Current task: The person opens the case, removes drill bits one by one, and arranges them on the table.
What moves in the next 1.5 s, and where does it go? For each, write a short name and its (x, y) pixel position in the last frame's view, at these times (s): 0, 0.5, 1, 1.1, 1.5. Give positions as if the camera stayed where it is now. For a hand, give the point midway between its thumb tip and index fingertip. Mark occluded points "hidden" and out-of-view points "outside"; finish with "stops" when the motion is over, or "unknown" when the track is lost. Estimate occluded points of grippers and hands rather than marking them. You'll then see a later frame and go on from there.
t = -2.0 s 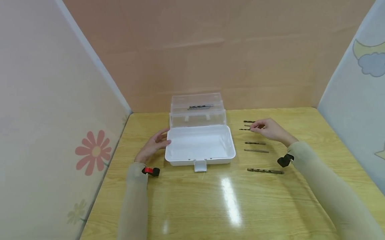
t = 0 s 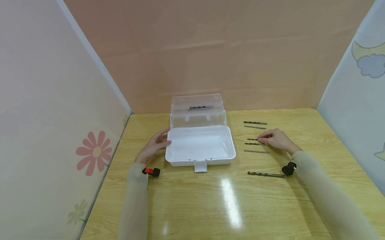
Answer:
right hand: (262, 140) (263, 134) (250, 117) (245, 114) (229, 102)

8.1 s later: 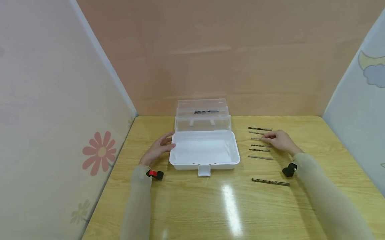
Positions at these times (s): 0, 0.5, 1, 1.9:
right hand: (266, 139) (266, 140) (266, 141) (257, 119)

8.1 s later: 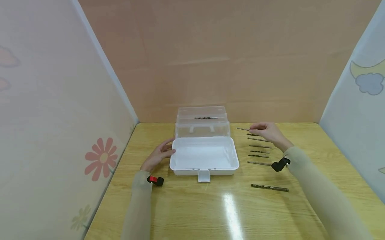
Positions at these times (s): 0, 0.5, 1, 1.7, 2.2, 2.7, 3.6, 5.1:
medium silver drill bit: (248, 130) (258, 139) (261, 150) (263, 165) (263, 169) stops
right hand: (254, 129) (263, 139) (267, 152) (270, 167) (268, 171) (268, 171) (267, 154) (221, 114)

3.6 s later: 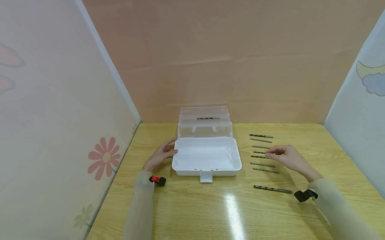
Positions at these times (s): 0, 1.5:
right hand: (270, 155) (224, 115)

